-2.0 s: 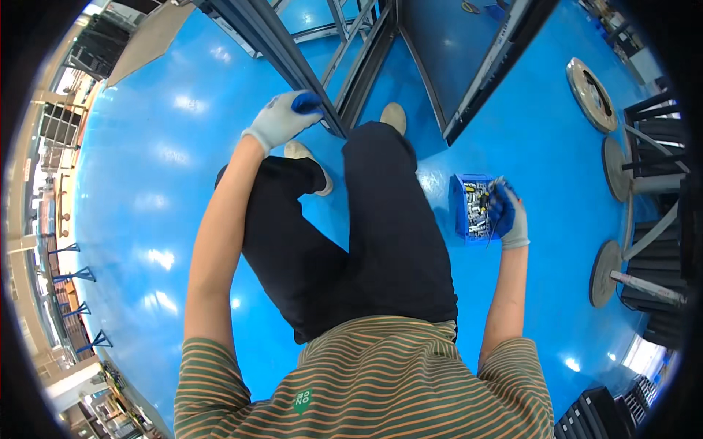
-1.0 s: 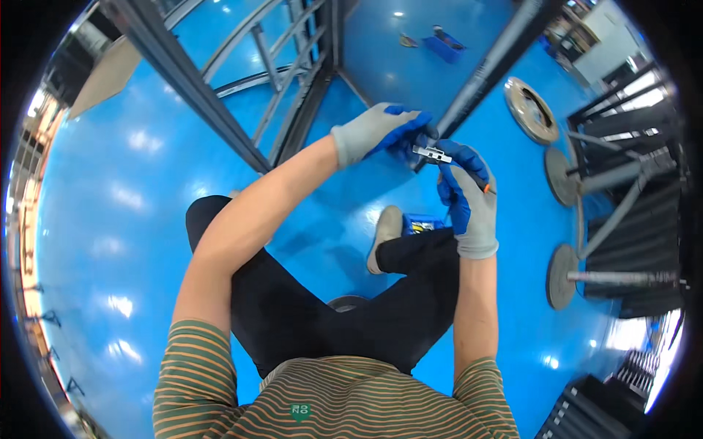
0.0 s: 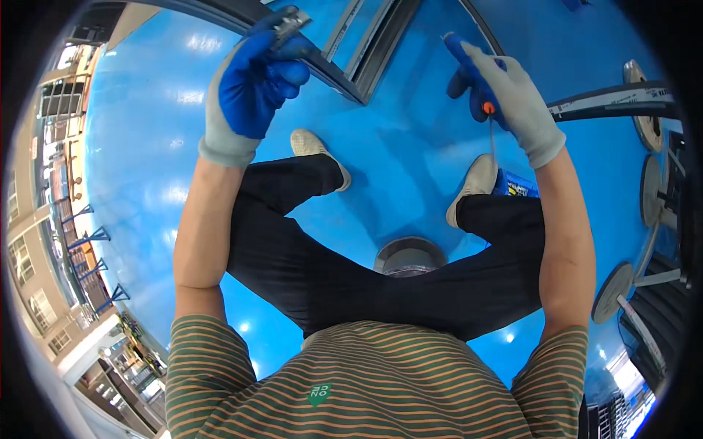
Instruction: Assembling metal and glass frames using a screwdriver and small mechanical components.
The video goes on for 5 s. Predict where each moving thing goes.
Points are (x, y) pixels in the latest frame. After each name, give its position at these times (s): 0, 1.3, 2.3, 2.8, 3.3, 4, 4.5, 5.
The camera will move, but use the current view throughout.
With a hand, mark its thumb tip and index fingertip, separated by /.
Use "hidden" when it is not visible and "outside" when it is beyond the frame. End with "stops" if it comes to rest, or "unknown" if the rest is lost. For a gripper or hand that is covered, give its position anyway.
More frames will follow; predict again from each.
orange and black T-handle hex screwdriver: (488, 108) (458, 71) (460, 93) (462, 101) (457, 100) (406, 109) (378, 164) (416, 172)
small silver metal latch: (289, 26) (305, 52) (336, 54) (325, 54) (321, 56) (313, 59) (334, 75) (377, 98)
left hand: (266, 31)/(302, 28) (290, 39)/(309, 24) (312, 50)/(337, 32) (299, 50)/(326, 31) (294, 50)/(324, 28) (291, 58)/(311, 39) (315, 59)/(338, 52) (366, 111)/(389, 81)
right hand: (461, 55)/(466, 92) (439, 75)/(420, 65) (439, 89)/(422, 78) (428, 104)/(426, 73) (417, 108)/(419, 73) (393, 118)/(392, 68) (387, 184)/(345, 123) (411, 144)/(402, 129)

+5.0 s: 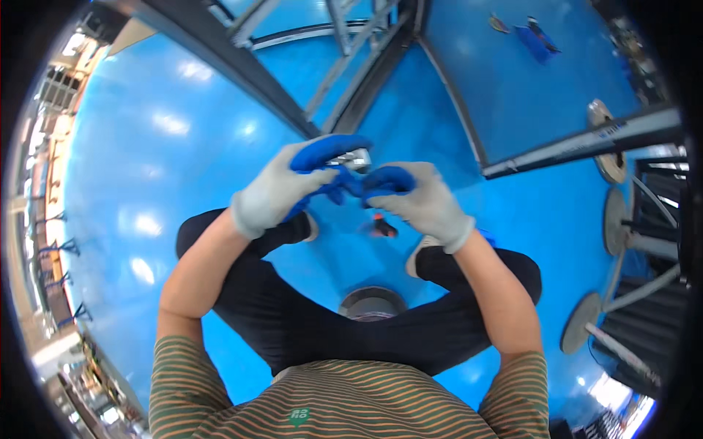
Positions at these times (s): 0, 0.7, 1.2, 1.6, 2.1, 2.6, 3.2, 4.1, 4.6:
orange and black T-handle hex screwdriver: (380, 224) (388, 225) (382, 227) (384, 228) (390, 231) (396, 224) (394, 220) (395, 232) (391, 236)
left hand: (342, 173)/(362, 147) (353, 177)/(362, 150) (355, 179)/(360, 152) (353, 176)/(357, 151) (353, 176)/(355, 150) (348, 175)/(353, 149) (341, 162)/(348, 139) (342, 162)/(347, 149) (344, 177)/(351, 155)
right hand: (376, 200)/(369, 188) (376, 202)/(372, 195) (377, 210)/(369, 198) (376, 209)/(369, 200) (378, 215)/(371, 196) (374, 206)/(373, 184) (376, 197)/(375, 181) (375, 205)/(368, 194) (369, 203)/(368, 198)

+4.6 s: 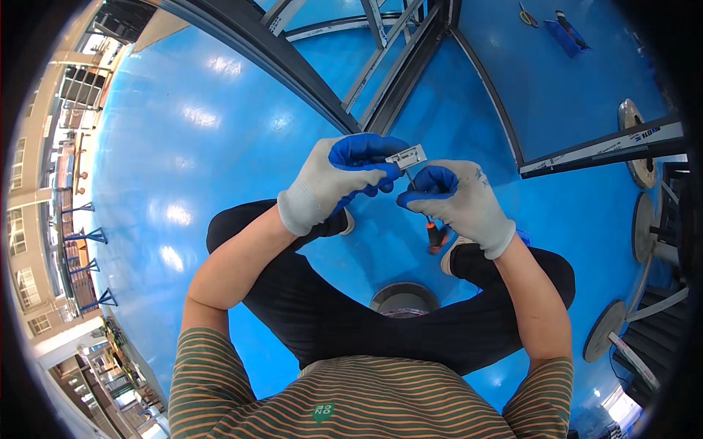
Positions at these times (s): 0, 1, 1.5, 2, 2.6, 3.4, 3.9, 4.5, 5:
orange and black T-handle hex screwdriver: (434, 233) (420, 237) (432, 228) (418, 228) (419, 230) (431, 224) (462, 198) (461, 187) (395, 194)
small silver metal latch: (408, 158) (409, 154) (407, 155) (407, 159) (407, 159) (398, 146) (437, 121) (435, 142) (373, 149)
left hand: (390, 170)/(396, 148) (389, 173)/(389, 145) (393, 170)/(394, 142) (391, 177)/(393, 147) (393, 179)/(391, 148) (384, 163)/(385, 137) (417, 136)/(419, 116) (386, 84)/(393, 66) (345, 110)/(361, 83)
right hand: (414, 198)/(412, 193) (416, 202)/(405, 184) (416, 200)/(405, 179) (416, 203)/(405, 185) (415, 202)/(407, 181) (414, 188)/(404, 174) (446, 143)/(432, 131) (440, 154)/(439, 150) (380, 160)/(378, 156)

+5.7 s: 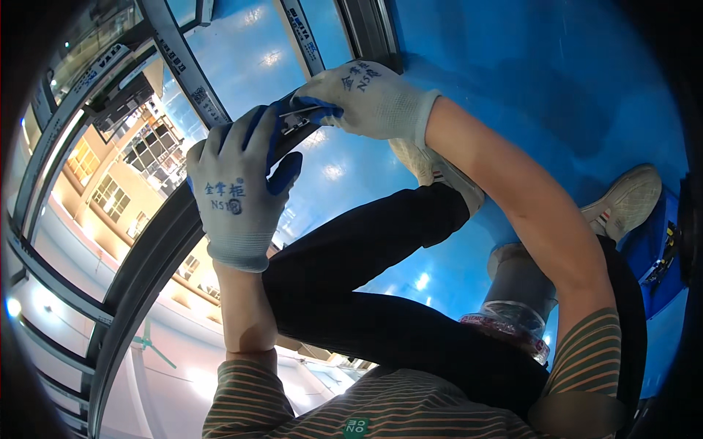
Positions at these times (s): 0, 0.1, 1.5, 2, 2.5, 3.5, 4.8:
orange and black T-handle hex screwdriver: (299, 112) (298, 113) hidden (416, 170) (403, 101) (373, 85) (318, 73)
small silver metal latch: (291, 124) (291, 123) (274, 117) (282, 119) (291, 121) stops
left hand: (279, 156)/(267, 111) (279, 153)/(270, 111) (266, 138)/(260, 114) (272, 143)/(267, 116) (275, 146)/(272, 119) (277, 149)/(271, 119) (282, 139)/(269, 120)
right hand: (322, 110)/(307, 103) (321, 109)/(304, 104) (401, 205)/(407, 180) (425, 188)/(422, 139) (407, 111)/(403, 71) (362, 101)/(358, 73) (351, 50)/(343, 42)

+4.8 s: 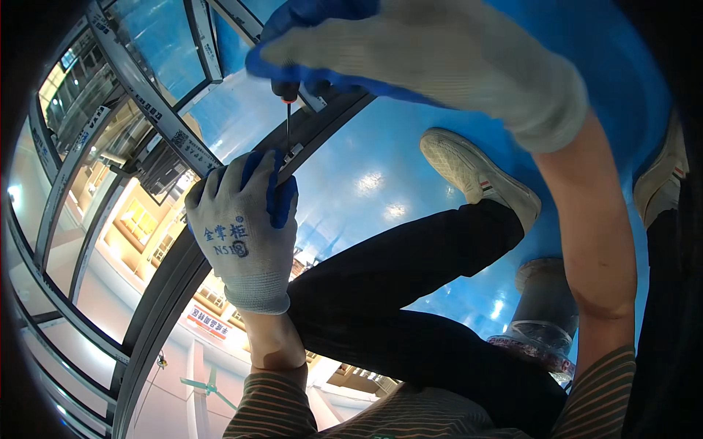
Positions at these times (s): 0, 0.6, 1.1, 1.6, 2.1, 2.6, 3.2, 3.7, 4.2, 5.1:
orange and black T-handle hex screwdriver: (287, 86) (289, 75) (264, 89) (284, 82) (266, 80) (297, 92) (292, 79) (297, 79) (301, 78) (293, 93)
right hand: (313, 48)/(300, 43) (283, 50)/(293, 74) (303, 55)/(326, 58) (284, 68)/(304, 71) (298, 50)/(289, 52) (302, 61)/(291, 67) (280, 65)/(286, 68) (337, 61)/(333, 67) (291, 133)/(279, 131) (307, 68)/(314, 58)

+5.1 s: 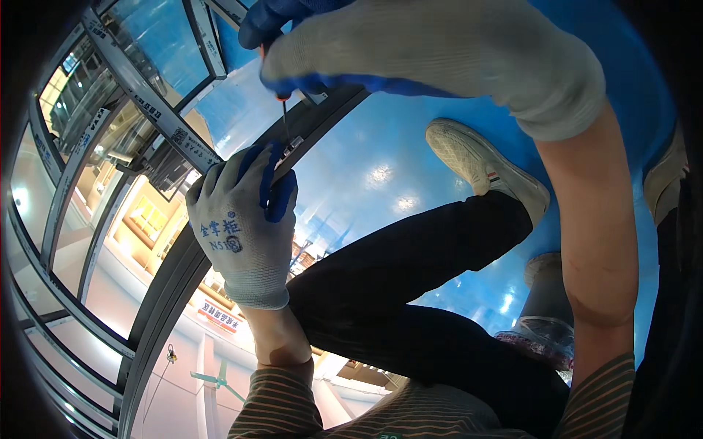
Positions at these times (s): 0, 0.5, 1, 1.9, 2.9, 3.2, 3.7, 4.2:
orange and black T-handle hex screwdriver: (281, 88) (259, 85) (287, 89) (257, 79) (265, 85) (268, 78) (278, 82) (266, 70)
left hand: (286, 177)/(271, 153) (280, 181)/(266, 156) (283, 184)/(269, 158) (267, 185)/(258, 160) (266, 185)/(256, 166) (268, 184)/(263, 163) stops
right hand: (295, 63)/(300, 52) (289, 88)/(302, 84) (275, 74)/(291, 86) (254, 75)/(269, 75) (259, 80)/(265, 98) (243, 73)/(292, 43) (234, 57)/(274, 27) (281, 55)/(229, 61)

